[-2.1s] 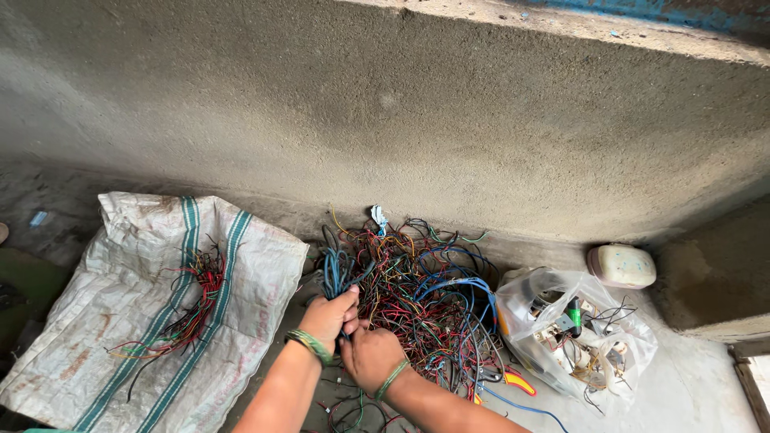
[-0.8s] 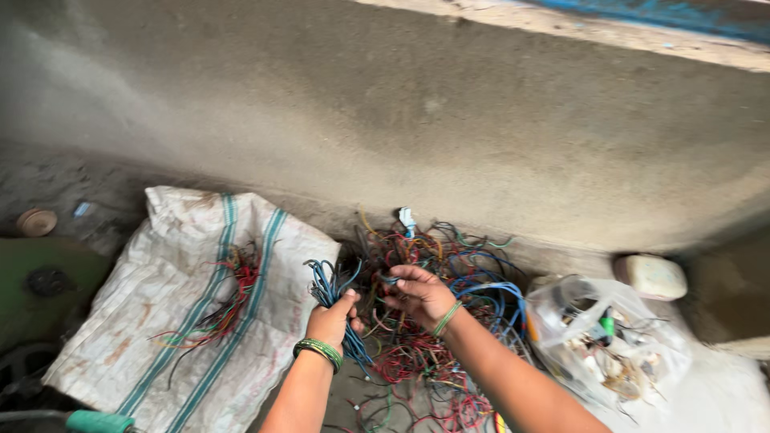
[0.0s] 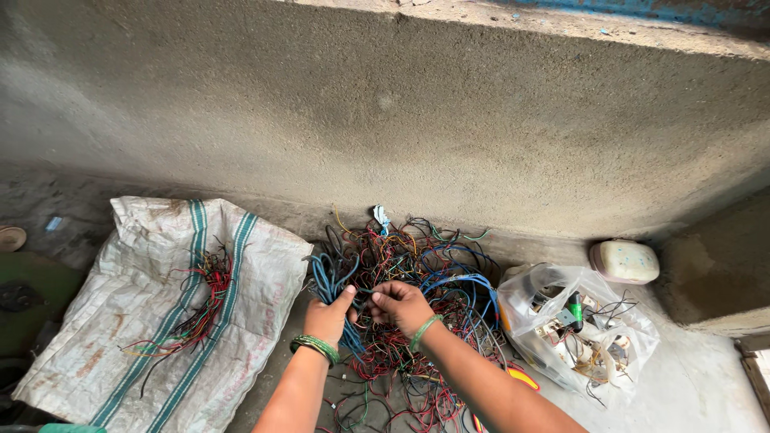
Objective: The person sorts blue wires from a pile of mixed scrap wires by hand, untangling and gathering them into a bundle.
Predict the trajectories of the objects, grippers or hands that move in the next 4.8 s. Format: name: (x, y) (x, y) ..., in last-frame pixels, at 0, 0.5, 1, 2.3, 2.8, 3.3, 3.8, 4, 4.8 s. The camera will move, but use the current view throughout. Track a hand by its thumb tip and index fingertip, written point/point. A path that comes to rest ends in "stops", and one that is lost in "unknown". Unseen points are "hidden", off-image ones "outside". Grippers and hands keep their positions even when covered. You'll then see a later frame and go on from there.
bundle of blue wires: (334, 298) (322, 304) (277, 320) (333, 316) (332, 324) (333, 329) (360, 325) (360, 312) (252, 306)
long bright blue cable: (467, 281) (467, 281) (467, 281) (467, 281) (467, 281) (474, 298) (535, 256) (546, 241) (397, 262)
left hand: (352, 289)/(352, 298) (339, 296)/(345, 293) (290, 305)/(292, 313) (351, 304)/(358, 304) (348, 311)/(356, 322) (351, 316)/(357, 326) (380, 317)/(381, 324) (385, 307)/(388, 316) (272, 291)/(272, 300)
right hand: (376, 296)/(373, 294) (345, 314)/(340, 304) (332, 304)/(331, 292) (354, 326)/(355, 320) (414, 326)/(415, 319) (450, 278)/(447, 266) (535, 252)/(538, 239) (579, 217)/(587, 209) (461, 257)/(457, 250)

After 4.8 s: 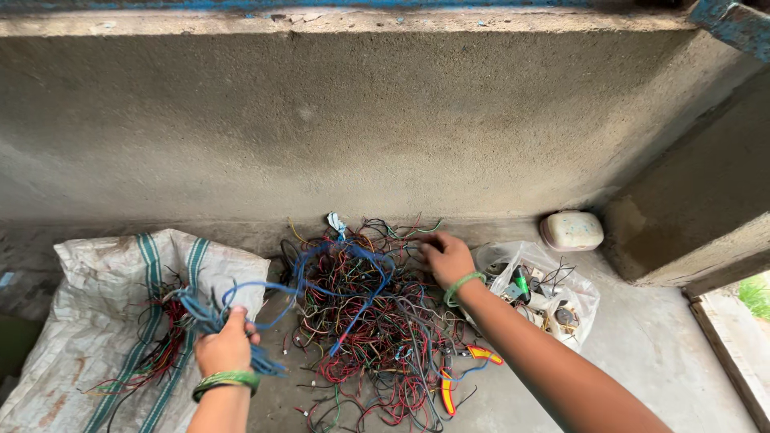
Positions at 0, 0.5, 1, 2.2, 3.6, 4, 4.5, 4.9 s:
bundle of blue wires: (221, 325) (222, 336) (199, 313) (338, 289) (317, 291) (307, 295) (283, 293) (327, 299)
long bright blue cable: (337, 259) (316, 259) (356, 239) stops
left hand: (240, 307)/(242, 316) (248, 346)/(235, 357) (237, 322)/(211, 342) (359, 277)/(367, 284) (318, 263)/(329, 271) (308, 265)/(317, 275) (282, 261)/(291, 273) (339, 286)/(341, 283)
right hand: (421, 246)/(418, 240) (413, 252)/(421, 253) (438, 196)/(434, 208) (391, 268)/(395, 266) (385, 313)/(379, 310) (379, 325)/(382, 330) (391, 326)/(375, 313) (359, 326)/(344, 307)

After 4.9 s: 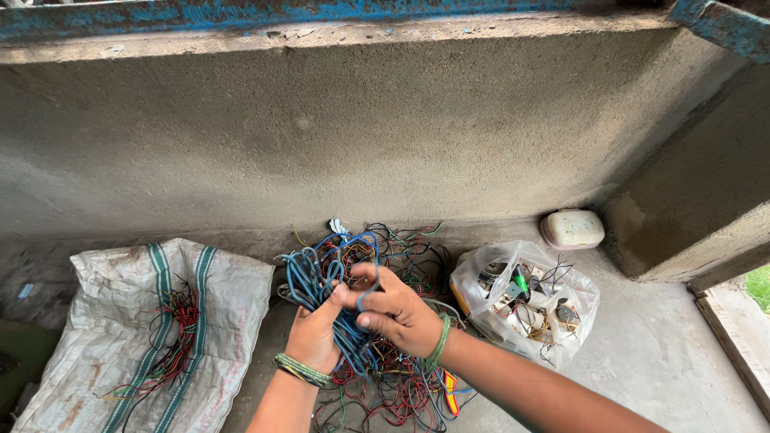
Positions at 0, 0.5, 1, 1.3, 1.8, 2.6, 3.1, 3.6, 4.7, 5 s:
bundle of blue wires: (327, 303) (340, 312) (310, 302) (312, 302) (293, 323) (312, 319) (341, 278) (349, 311) (352, 270) (336, 267)
left hand: (340, 291)/(342, 287) (359, 314)/(360, 299) (322, 289)/(327, 289) (326, 289)/(330, 295) (306, 305)/(307, 326) (329, 304)/(331, 312) (348, 252)/(356, 262) (361, 305)/(369, 306) (378, 270)/(372, 260) (359, 260)/(354, 246)
right hand: (358, 329)/(343, 310) (342, 328)/(369, 265) (333, 350)/(356, 294) (337, 356)/(351, 329) (411, 252)/(411, 244) (428, 230)/(422, 212) (384, 317)/(382, 308) (378, 391)/(369, 386) (382, 255)/(371, 265) (387, 234)/(332, 243)

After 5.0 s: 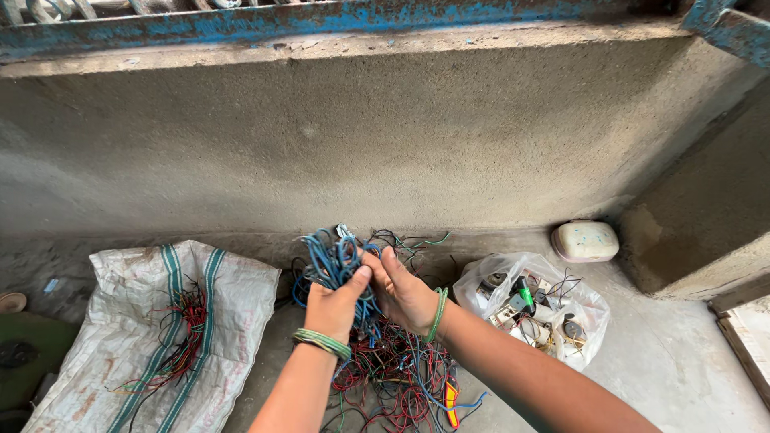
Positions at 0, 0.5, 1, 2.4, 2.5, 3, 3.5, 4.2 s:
bundle of blue wires: (342, 277) (260, 294) (248, 306) (331, 320) (341, 321) (301, 326) (289, 337) (298, 331)
left hand: (364, 270)/(360, 256) (252, 269)/(264, 278) (257, 282)/(261, 299) (350, 325)/(352, 322) (359, 332)/(359, 323) (322, 317)/(316, 318) (309, 329)/(306, 335) (318, 326)/(316, 330)
right hand: (391, 246)/(339, 252) (394, 308)/(388, 313) (405, 308)/(383, 295) (343, 400)/(332, 352) (342, 396)/(330, 357) (364, 334)/(360, 305) (381, 289)/(389, 262) (430, 316)/(425, 305)

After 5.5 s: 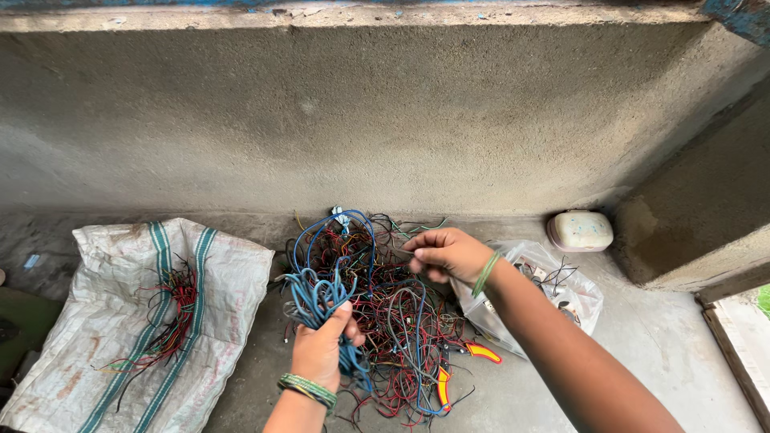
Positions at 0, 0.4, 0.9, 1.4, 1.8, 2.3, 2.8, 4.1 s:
bundle of blue wires: (327, 313) (319, 307) (322, 306) (305, 308) (299, 317) (267, 317) (269, 317) (334, 295)
long grey cable: (403, 310) hidden hidden hidden hidden (386, 292) (365, 304) hidden
left hand: (347, 305)/(347, 311) (328, 287)/(339, 283) (340, 295)/(345, 288) (315, 295)/(321, 290) (305, 296)/(313, 306) (282, 299)/(285, 310) (289, 301)/(288, 312) (353, 258)/(364, 258)
right hand: (418, 255)/(406, 254) (365, 319)/(358, 302) (356, 321)/(365, 311) (366, 339)/(363, 329) (361, 331)/(366, 322) (421, 281)/(421, 293) (384, 295)/(386, 297) (347, 345)/(327, 299)

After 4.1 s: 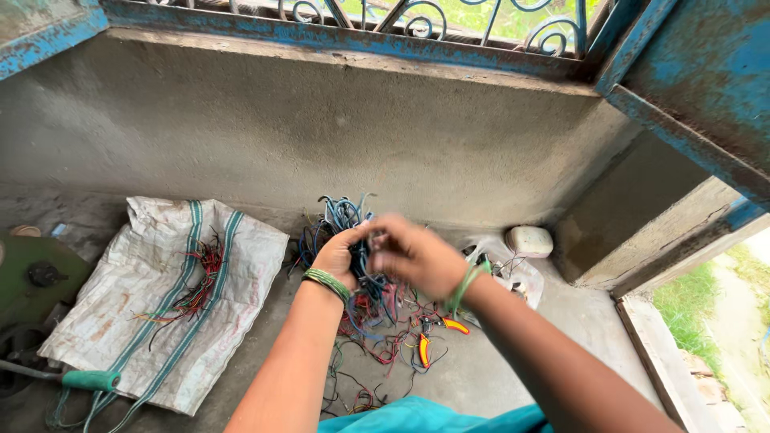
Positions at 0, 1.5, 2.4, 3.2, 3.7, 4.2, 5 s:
bundle of blue wires: (355, 244) (309, 243) (355, 122) outside outside outside outside
long grey cable: hidden (397, 137) (431, 140) (396, 132) (381, 134) (404, 143) (368, 126)
left hand: (363, 226)/(370, 227) (329, 244)/(326, 256) (388, 129)/(380, 135) outside outside outside/(402, 20) outside
right hand: (373, 264)/(359, 236) (435, 108)/(428, 106) (425, 141)/(423, 145) (409, 199)/(404, 197) (410, 255)/(409, 250) (374, 195)/(373, 206) (391, 254)/(396, 251)

